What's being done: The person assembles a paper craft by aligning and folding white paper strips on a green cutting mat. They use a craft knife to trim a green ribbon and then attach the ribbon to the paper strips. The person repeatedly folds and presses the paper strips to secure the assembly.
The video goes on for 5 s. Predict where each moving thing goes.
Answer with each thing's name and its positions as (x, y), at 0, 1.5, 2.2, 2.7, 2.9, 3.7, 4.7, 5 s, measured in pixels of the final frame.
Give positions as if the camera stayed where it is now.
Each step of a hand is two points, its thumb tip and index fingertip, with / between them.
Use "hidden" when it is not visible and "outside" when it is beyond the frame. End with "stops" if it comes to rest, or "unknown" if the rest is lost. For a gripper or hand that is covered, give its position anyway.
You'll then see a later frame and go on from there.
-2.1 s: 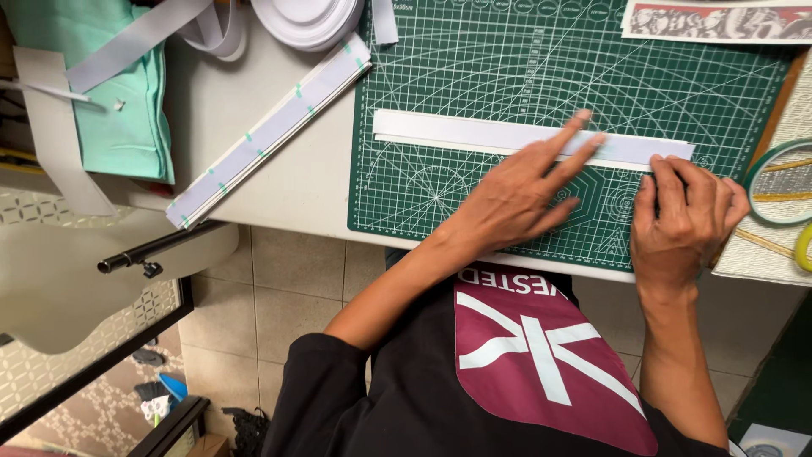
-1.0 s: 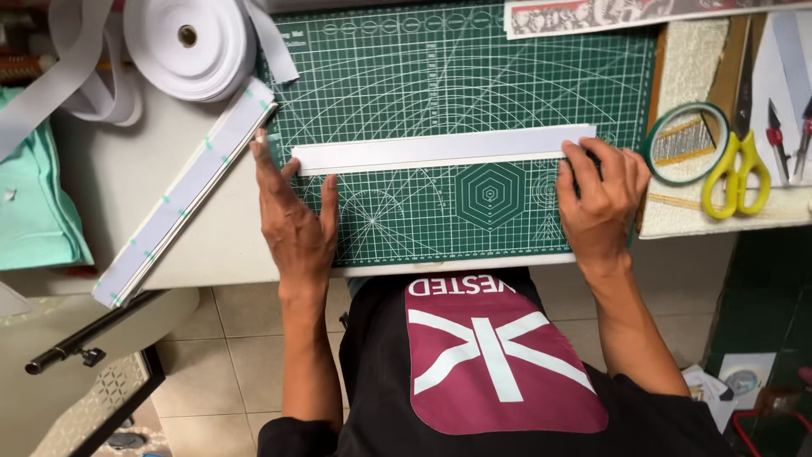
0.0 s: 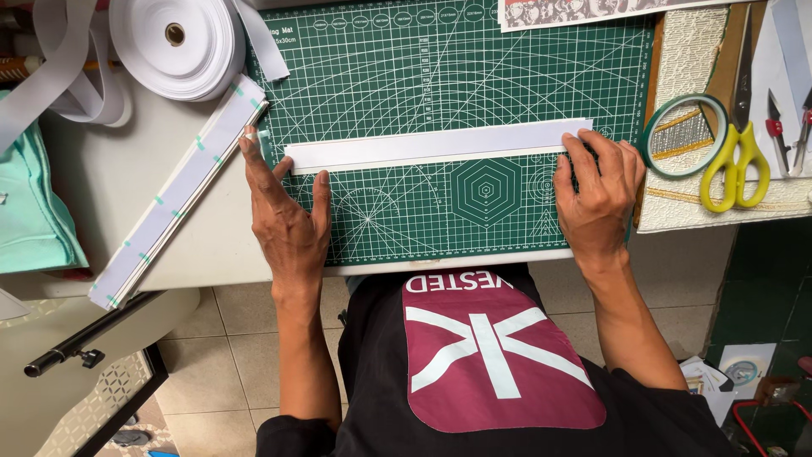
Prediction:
left hand: (321, 168)/(247, 146) (485, 236)/(492, 202) (484, 238)/(504, 206) (458, 224)/(474, 207) (375, 181)/(333, 159) (320, 175)/(262, 158) (327, 181)/(275, 154) (327, 180)/(275, 153)
right hand: (560, 158)/(568, 140) (514, 195)/(525, 172) (525, 203)/(529, 182) (531, 221)/(543, 199) (579, 181)/(608, 158) (581, 153)/(637, 122) (576, 157)/(618, 124) (575, 157)/(615, 124)

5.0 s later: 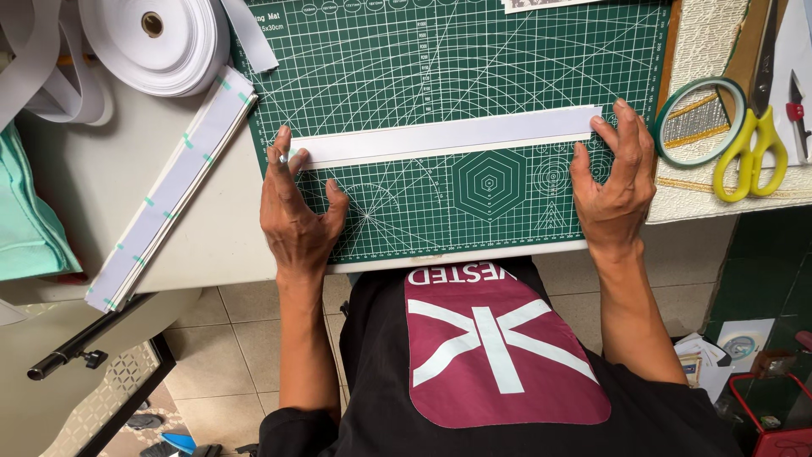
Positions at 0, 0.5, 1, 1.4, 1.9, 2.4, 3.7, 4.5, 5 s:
left hand: (324, 174)/(268, 150) (324, 170)/(270, 145) (317, 167)/(257, 139) (462, 135)/(423, 69) (551, 120)/(567, 42) (556, 123)/(596, 46) (566, 120)/(598, 45) stops
right hand: (582, 143)/(625, 109) (589, 139)/(630, 104) (588, 137)/(628, 102) (573, 141)/(619, 103) (572, 145)/(619, 105) (588, 143)/(633, 103) (590, 163)/(646, 116) (599, 162)/(648, 121) (613, 164)/(622, 152)

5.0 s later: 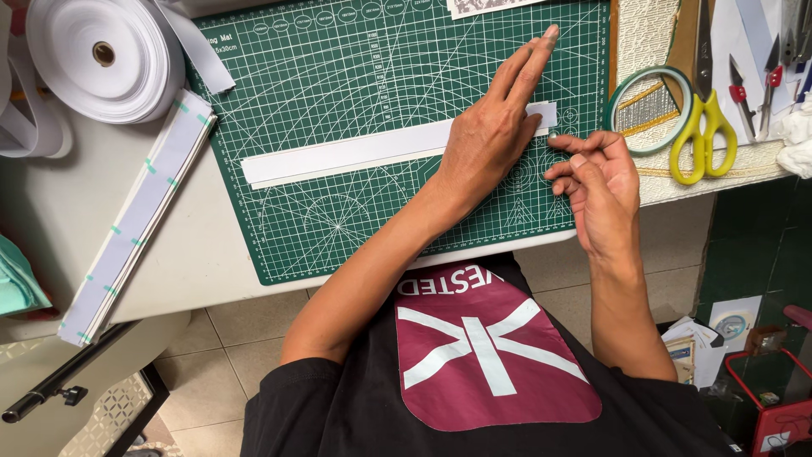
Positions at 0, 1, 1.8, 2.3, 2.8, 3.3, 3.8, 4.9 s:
right hand: (579, 156)/(585, 143) (572, 154)/(578, 146) (572, 153)/(578, 144) (574, 154)/(579, 145) (582, 166)/(586, 148) (550, 167)/(554, 131) (547, 167)/(545, 133) (552, 167)/(546, 134)

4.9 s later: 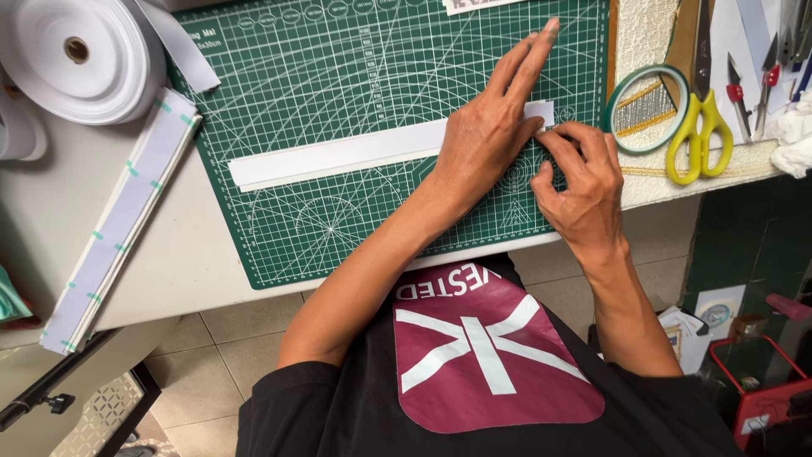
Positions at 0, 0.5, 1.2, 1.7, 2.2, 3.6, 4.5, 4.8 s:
small green tape piece: hidden hidden hidden hidden hidden (579, 106) (510, 90) (501, 89)
left hand: (529, 116)/(547, 34) (527, 116)/(545, 34) (529, 116)/(547, 31) (525, 112)/(545, 29) (516, 103)/(519, 10) (513, 123)/(521, 59) (551, 210)/(550, 143) (550, 211)/(548, 140)
right hand: (548, 165)/(542, 133) (546, 164)/(540, 132) (546, 162)/(541, 132) (546, 164)/(546, 127) (549, 151)/(561, 112) (583, 105)/(609, 76) (518, 91)/(523, 70) (507, 93)/(517, 70)

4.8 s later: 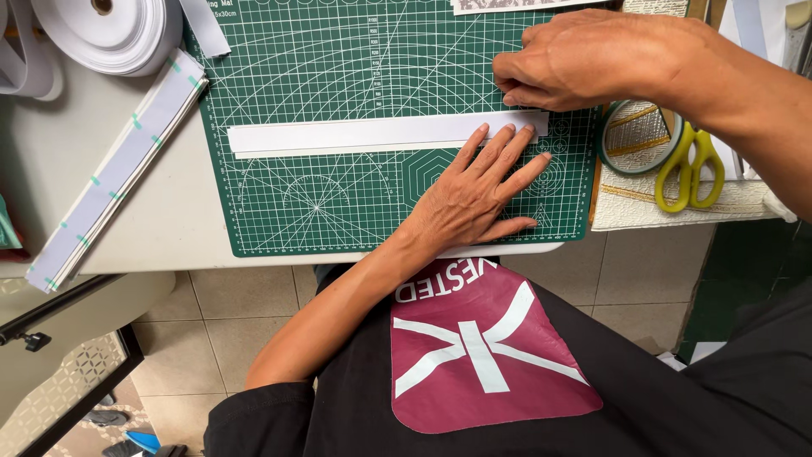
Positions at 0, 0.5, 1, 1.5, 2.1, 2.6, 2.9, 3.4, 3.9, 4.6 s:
small green tape piece: (504, 96) (500, 97) (500, 98) (498, 97) (499, 96) (519, 76) (543, 111) (542, 113) stops
right hand: (508, 100)/(522, 80) (507, 99)/(521, 79) (505, 102)/(518, 82) (505, 102)/(517, 82) (503, 100)/(514, 80) (535, 87)/(541, 70) (569, 128)/(557, 109) (566, 149)/(547, 125) (567, 151)/(545, 122) (564, 138)/(550, 126)

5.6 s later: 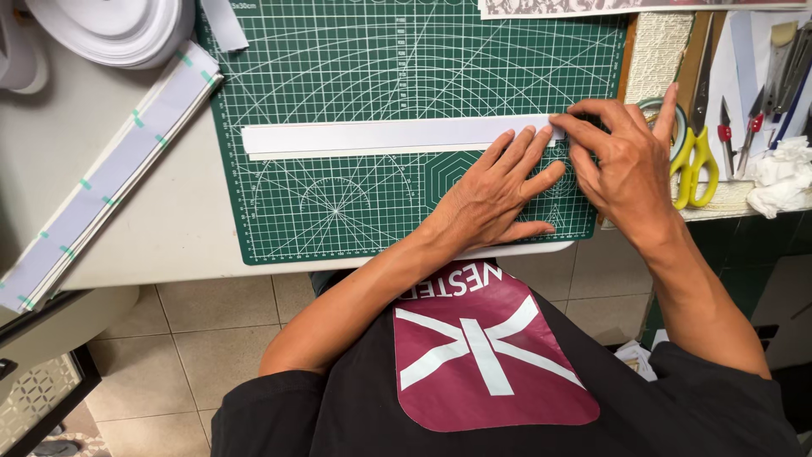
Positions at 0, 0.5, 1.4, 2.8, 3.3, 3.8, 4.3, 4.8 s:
small green tape piece: (553, 118) (554, 118) (562, 109) (534, 126) hidden hidden hidden hidden
small green tape piece: hidden hidden hidden (325, 114) (295, 102) stops
left hand: (558, 231)/(560, 160) (558, 225)/(560, 151) (369, 179)/(304, 135) (377, 178)/(310, 118) (382, 177)/(324, 125) stops
right hand: (570, 139)/(558, 128) (571, 149)/(563, 126) (586, 132)/(575, 110) (327, 107)/(330, 75) (292, 102)/(291, 71) (293, 95)/(287, 70) (300, 99)/(282, 66) (301, 98)/(277, 64)

